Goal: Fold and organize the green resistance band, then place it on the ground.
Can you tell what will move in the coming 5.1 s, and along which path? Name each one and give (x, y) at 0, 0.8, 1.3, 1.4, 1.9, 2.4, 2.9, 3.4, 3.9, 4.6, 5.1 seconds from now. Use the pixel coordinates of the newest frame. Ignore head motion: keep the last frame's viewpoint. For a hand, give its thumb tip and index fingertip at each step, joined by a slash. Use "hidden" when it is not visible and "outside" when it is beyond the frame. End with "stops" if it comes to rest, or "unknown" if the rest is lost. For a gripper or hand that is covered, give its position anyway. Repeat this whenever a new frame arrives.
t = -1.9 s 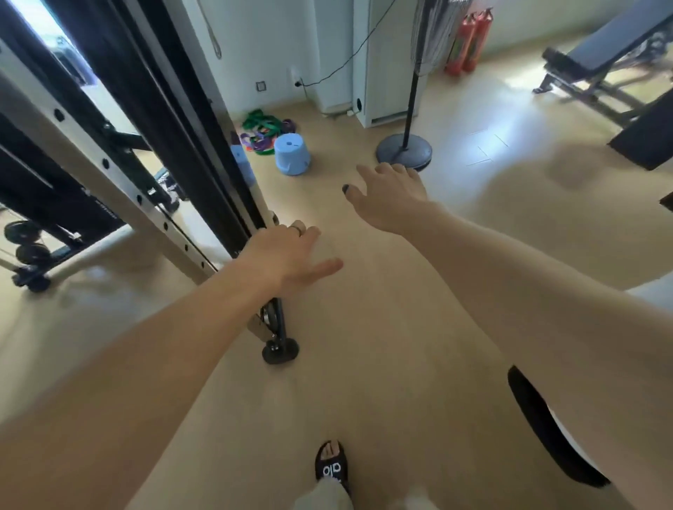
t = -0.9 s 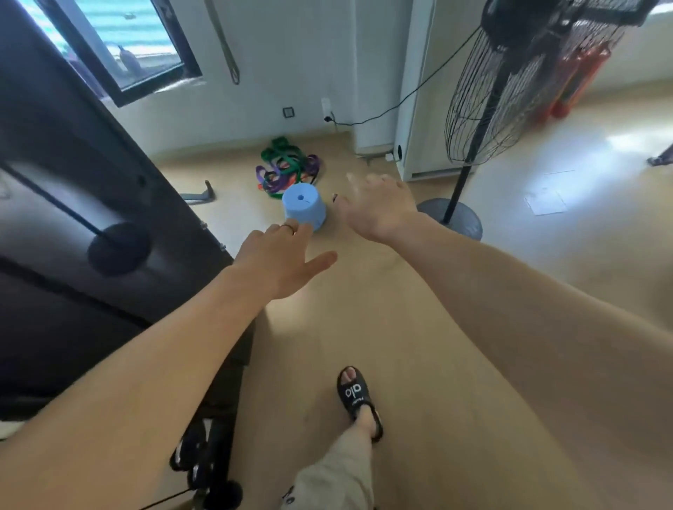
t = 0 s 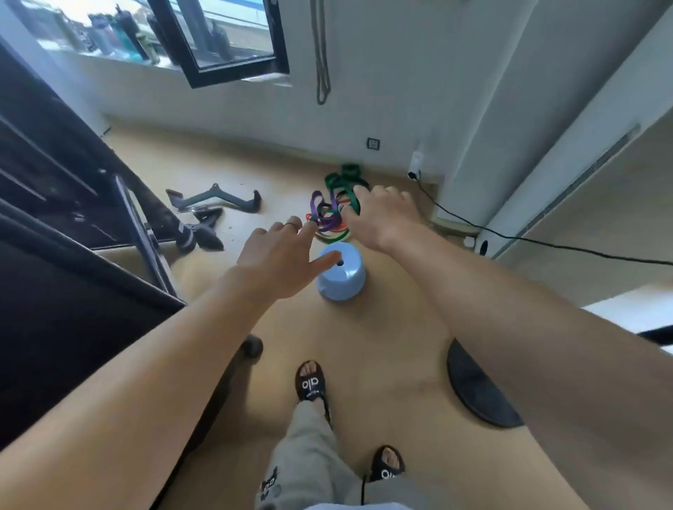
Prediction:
green resistance band: (343, 187) (343, 187) (343, 187) (343, 187) (343, 187) (352, 202) (342, 189) (334, 166) (335, 162) (334, 159) (334, 155)
left hand: (337, 252)/(314, 225) (344, 97)/(328, 96) (335, 99)/(324, 103) (329, 104)/(320, 108) (337, 168)/(331, 169) (342, 197)/(339, 195) (344, 189)/(340, 182) (342, 162)/(337, 157) (333, 155)/(335, 149) stops
right hand: (349, 205)/(359, 197) (354, 87)/(362, 92) (343, 96)/(348, 101) (338, 106)/(344, 111) (345, 171)/(349, 171) (353, 207)/(356, 208) (343, 183)/(343, 186) (339, 154)/(335, 151) (337, 159)/(330, 143) (336, 154)/(331, 146) (339, 148)/(333, 140)

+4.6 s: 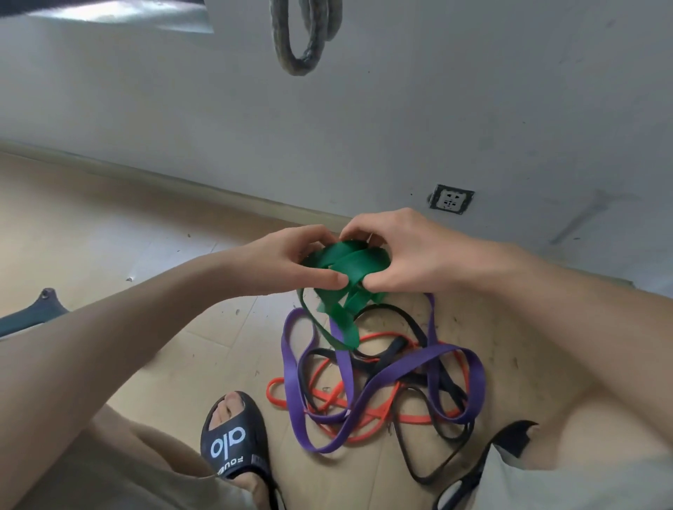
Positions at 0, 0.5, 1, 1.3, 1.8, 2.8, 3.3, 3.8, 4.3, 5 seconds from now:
green resistance band: (347, 268) (348, 253) (343, 264) (343, 257) (343, 253) (365, 239) (369, 234) (373, 227) (386, 217) (391, 234)
left hand: (352, 279)/(344, 257) (348, 284)/(343, 241) (335, 293)/(341, 248) (330, 287)/(332, 247) (337, 257)/(335, 228) (338, 269)/(335, 250) (337, 296)/(345, 259) (314, 320)/(316, 287) (295, 285)/(303, 271) (272, 229)/(275, 256)
right hand: (363, 279)/(339, 241) (374, 258)/(350, 217) (361, 294)/(352, 245) (347, 285)/(362, 238) (353, 303)/(342, 254) (401, 263)/(389, 243) (353, 251)/(360, 235) (399, 203)/(406, 203) (411, 204)/(421, 200) (419, 257)/(433, 228)

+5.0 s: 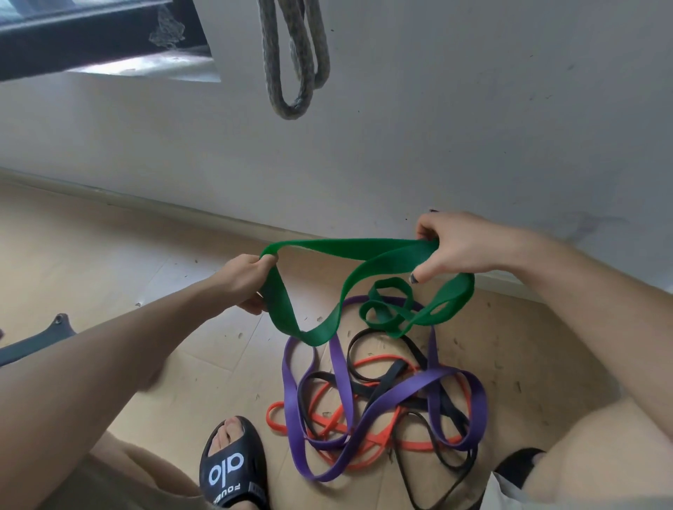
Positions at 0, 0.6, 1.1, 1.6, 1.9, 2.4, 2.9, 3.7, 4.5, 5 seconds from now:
green resistance band: (384, 258) (386, 276) (384, 281) (359, 344) (339, 329) (353, 320) (345, 307) (336, 306) (368, 260) (386, 318)
left hand: (270, 255)/(273, 281) (299, 269)/(297, 269) (268, 238)/(261, 241) (333, 280)/(322, 272) (338, 267)/(327, 253) (337, 248)/(323, 235) (322, 234)/(314, 229) (325, 231)/(316, 223) (299, 271)/(304, 239) (358, 305)/(361, 264)
right hand: (405, 280)/(418, 253) (414, 279)/(420, 263) (425, 293)/(425, 279) (347, 328)/(323, 259) (306, 309)/(314, 266) (334, 278)/(341, 263) (317, 288)/(320, 274) (337, 281)/(320, 252) (377, 274)/(367, 254) (363, 293)/(348, 253)

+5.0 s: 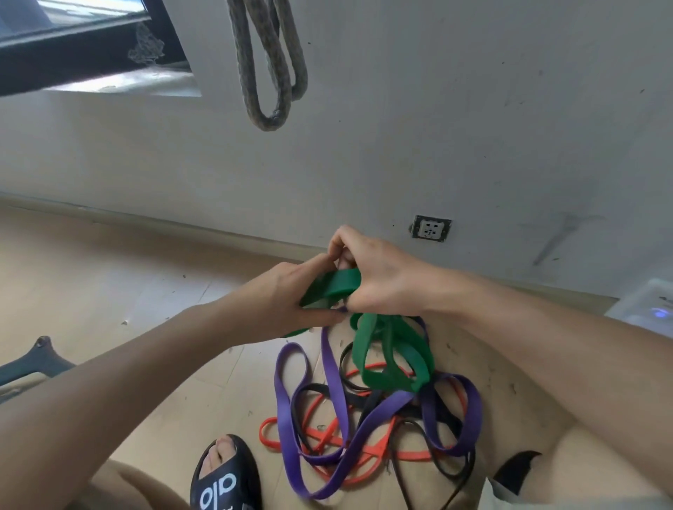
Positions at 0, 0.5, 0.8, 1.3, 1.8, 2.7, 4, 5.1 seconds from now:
green resistance band: (373, 326) (358, 275) (345, 283) (332, 264) (342, 277) (330, 268) (334, 247) (329, 264)
left hand: (344, 314)/(346, 272) (282, 274)/(269, 271) (318, 330)/(314, 293) (291, 283)/(287, 277) (323, 298)/(307, 289) (303, 289)/(295, 284) (324, 262)/(316, 253) (306, 296)/(297, 283)
right hand: (349, 301)/(332, 261) (363, 298)/(359, 275) (345, 303)/(340, 284) (365, 291)/(365, 277) (366, 297)/(355, 278) (372, 285)/(366, 268) (359, 263)/(346, 248) (376, 272)/(359, 256)

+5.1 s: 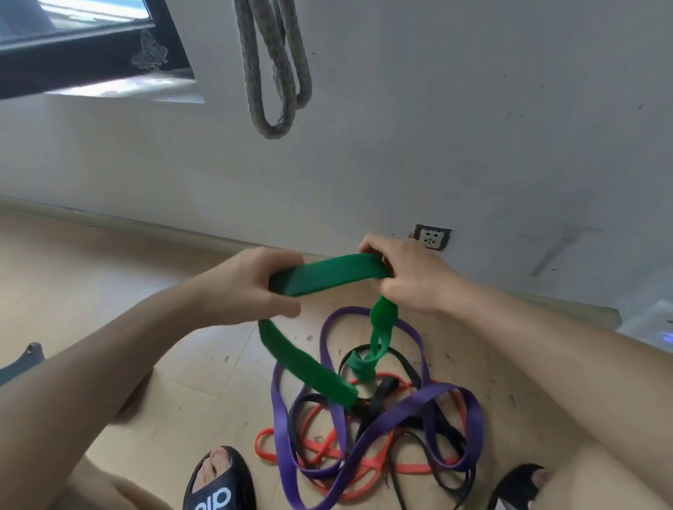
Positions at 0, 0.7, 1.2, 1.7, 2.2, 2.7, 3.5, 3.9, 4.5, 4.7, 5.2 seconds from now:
green resistance band: (331, 273) (333, 253) (336, 272) (336, 286) (325, 274) (308, 270) (303, 257) (306, 253) (284, 236) (273, 249) (319, 285)
left hand: (308, 306)/(299, 293) (317, 270)/(318, 257) (330, 292)/(329, 271) (355, 303)/(334, 276) (334, 288)/(315, 276) (295, 230)/(283, 250) (267, 225)/(256, 247) (262, 221)/(252, 247) (251, 230)/(242, 250) (265, 244)/(245, 256) (339, 305)/(328, 291)
right hand: (378, 282)/(361, 266) (373, 277)/(365, 263) (363, 285)/(347, 264) (350, 296)/(336, 276) (356, 302)/(347, 285) (390, 312)/(371, 285) (418, 261)/(418, 272) (408, 258)/(404, 256) (414, 275)/(416, 251) (433, 275)/(419, 256) (325, 323)/(314, 285)

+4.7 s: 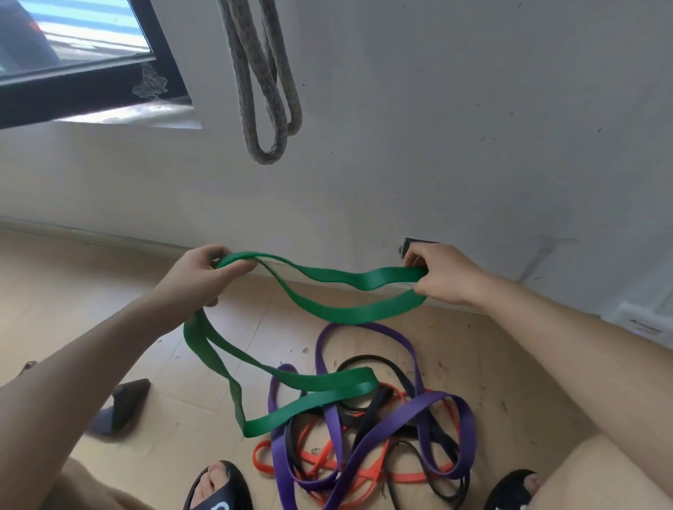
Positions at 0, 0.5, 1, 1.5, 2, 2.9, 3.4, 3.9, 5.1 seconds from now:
green resistance band: (268, 265) (311, 297) (326, 258) (315, 217) (329, 226) (369, 278) (380, 230) (350, 245) (319, 237)
left hand: (260, 261)/(241, 272) (330, 316)/(319, 303) (310, 308)/(296, 295) (323, 236)/(310, 228) (330, 237)/(330, 199) (377, 207)/(351, 197) (376, 207)/(353, 201) (334, 207)/(335, 185) (252, 92)/(244, 66)
right hand: (420, 286)/(406, 269) (317, 333)/(306, 298) (349, 250)/(354, 240) (353, 288)/(351, 269) (314, 354)/(302, 288) (346, 295)/(362, 309) (337, 307)/(348, 268) (300, 351)/(297, 285) (337, 308)/(333, 301)

